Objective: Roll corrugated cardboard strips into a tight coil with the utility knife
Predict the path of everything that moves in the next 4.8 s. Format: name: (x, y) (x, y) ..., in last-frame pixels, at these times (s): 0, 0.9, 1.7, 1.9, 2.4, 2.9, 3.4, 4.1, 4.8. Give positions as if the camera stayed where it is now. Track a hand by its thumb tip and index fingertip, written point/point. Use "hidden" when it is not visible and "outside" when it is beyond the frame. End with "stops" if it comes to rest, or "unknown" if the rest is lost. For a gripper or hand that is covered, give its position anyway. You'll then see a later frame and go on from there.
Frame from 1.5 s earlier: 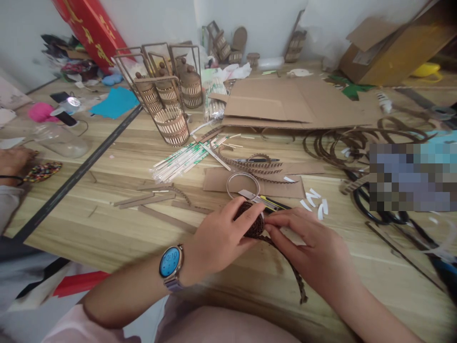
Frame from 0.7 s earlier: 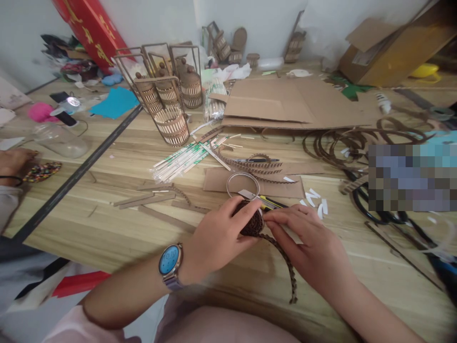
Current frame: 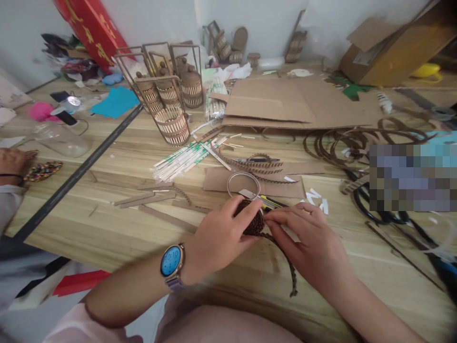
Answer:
rolled corrugated cardboard coil: (253, 220) (256, 218) (250, 215) (250, 215) (244, 204) (254, 216) (263, 225) (264, 224) (257, 218)
left hand: (256, 235)/(261, 202) (258, 229)/(260, 192) (255, 236)/(258, 196) (260, 239)/(257, 196) (259, 224)/(251, 187) (263, 235)/(267, 198) (260, 235)/(276, 209) (259, 228)/(277, 207) (253, 225)/(273, 210)
right hand: (271, 217)/(266, 222) (273, 218)/(272, 226) (343, 186)/(346, 184) (344, 186)/(344, 184) (284, 224)/(282, 214) (290, 227)/(285, 229) (279, 223)/(278, 225) (279, 223)/(283, 224) (272, 218)/(271, 215)

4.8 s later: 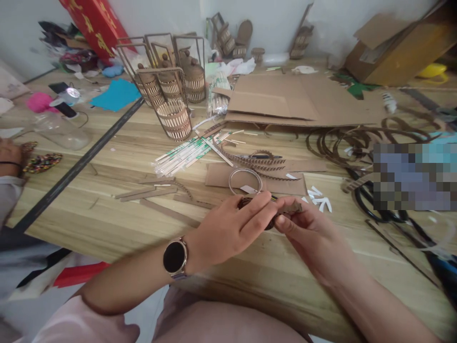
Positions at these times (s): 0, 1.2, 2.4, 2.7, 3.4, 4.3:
rolled corrugated cardboard coil: (260, 213) (255, 215) (246, 225) (251, 233) (255, 251) (252, 244)
thin roll of double-sided tape: (246, 183) (246, 183) (244, 185) (249, 190) (268, 208) (256, 198)
left hand: (255, 220)/(276, 205) (274, 242)/(268, 194) (251, 248)/(256, 213) (259, 261)/(265, 221) (251, 270)/(263, 239) (254, 267)/(257, 234)
right hand: (275, 213)/(273, 210) (271, 218)/(271, 221) (256, 200)/(253, 200) (272, 198)/(273, 179) (290, 186)/(280, 182) (315, 181)/(307, 182)

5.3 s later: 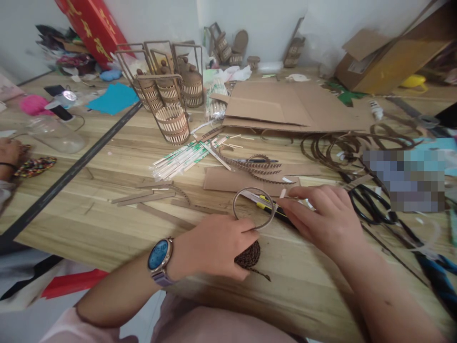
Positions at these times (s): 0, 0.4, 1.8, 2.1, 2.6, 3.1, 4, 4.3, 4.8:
rolled corrugated cardboard coil: (247, 252) (250, 256) (252, 219) (252, 222) (254, 222) (255, 220) (254, 222) (255, 223) (256, 228)
thin roll of double-sided tape: (254, 209) (258, 205) (240, 188) stops
short piece of white tape: hidden (286, 216) hidden hidden (283, 219) (274, 225) (268, 225) (269, 229) (270, 224)
left hand: (250, 274)/(249, 244) (254, 285)/(253, 245) (263, 242)/(268, 203) (271, 252)/(272, 205) (275, 251)/(273, 206) (275, 253)/(275, 205) (267, 240)/(271, 203) (269, 243)/(271, 203) (266, 243)/(276, 210)
right hand: (284, 203)/(278, 204) (301, 206)/(298, 212) (275, 226)/(290, 192) (269, 226)/(280, 198) (299, 217)/(290, 218) (282, 219)/(277, 221) (273, 221)/(272, 221) (270, 222)/(273, 223) (266, 220)/(268, 201)

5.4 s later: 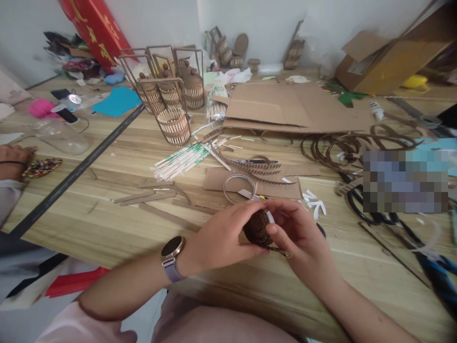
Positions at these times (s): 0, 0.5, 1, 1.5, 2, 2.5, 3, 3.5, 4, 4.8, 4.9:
rolled corrugated cardboard coil: (258, 228) (259, 224) (257, 226) (253, 218) (251, 218) (250, 221) (250, 218) (252, 222) stops
left hand: (270, 251)/(272, 208) (267, 251)/(267, 200) (261, 242)/(271, 203) (253, 229)/(264, 204) (254, 232)/(263, 204) (254, 234)/(262, 206) (253, 231)/(260, 202) (254, 233)/(262, 207) (253, 244)/(259, 207) (258, 247)/(259, 205) (261, 247)/(259, 204)
right hand: (268, 224)/(267, 205) (282, 212)/(274, 202) (270, 220)/(257, 212) (269, 218)/(266, 220) (268, 221)/(264, 223) (267, 221)/(263, 224) (270, 219)/(262, 220) (270, 221)/(269, 229) (295, 205)/(293, 213) (333, 195)/(326, 195) (329, 191)/(324, 192)

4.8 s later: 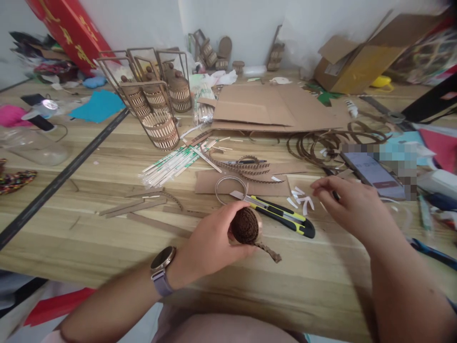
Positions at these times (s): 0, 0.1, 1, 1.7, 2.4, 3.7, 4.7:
long corrugated cardboard strip: (247, 176) (247, 176) (247, 176) (247, 176) (249, 178) (336, 199) (348, 250)
left hand: (251, 248)/(250, 205) (254, 248)/(250, 205) (254, 241)/(252, 203) (253, 239)/(260, 206) (263, 254)/(264, 222) (261, 244)/(255, 203) (264, 241)/(257, 207)
right hand: (319, 190)/(313, 190) (315, 186)/(310, 188) (271, 227)/(269, 232) (263, 224)/(281, 228) (276, 185)/(273, 182) (265, 220)/(267, 220) (256, 224)/(262, 227)

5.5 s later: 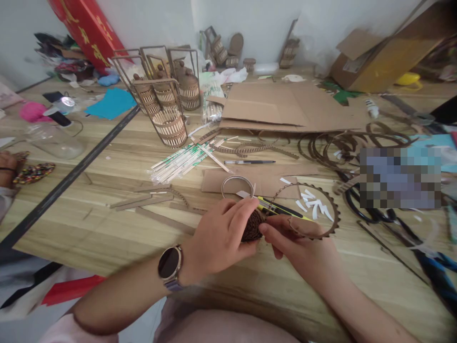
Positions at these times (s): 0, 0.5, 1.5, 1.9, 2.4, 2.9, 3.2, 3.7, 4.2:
rolled corrugated cardboard coil: (251, 226) (252, 227) (249, 234) (252, 223) (250, 238) (250, 228) (250, 236) (250, 237) (251, 226)
long corrugated cardboard strip: (332, 202) (323, 200) (305, 194) (306, 192) (297, 201) (295, 198) (292, 204) (290, 211) (289, 209)
left hand: (256, 233)/(265, 200) (258, 241)/(267, 213) (258, 257)/(267, 201) (265, 251)/(267, 194) (254, 260)/(273, 210) (258, 250)/(265, 199) (255, 261)/(268, 203) (254, 266)/(268, 199) (262, 258)/(264, 192)
right hand: (258, 224)/(258, 232) (258, 221)/(259, 236) (262, 224)/(272, 243) (267, 215)/(276, 234) (261, 226)/(271, 244) (263, 219)/(272, 236) (262, 221)/(273, 240) (261, 225)/(274, 241) (264, 217)/(275, 235)

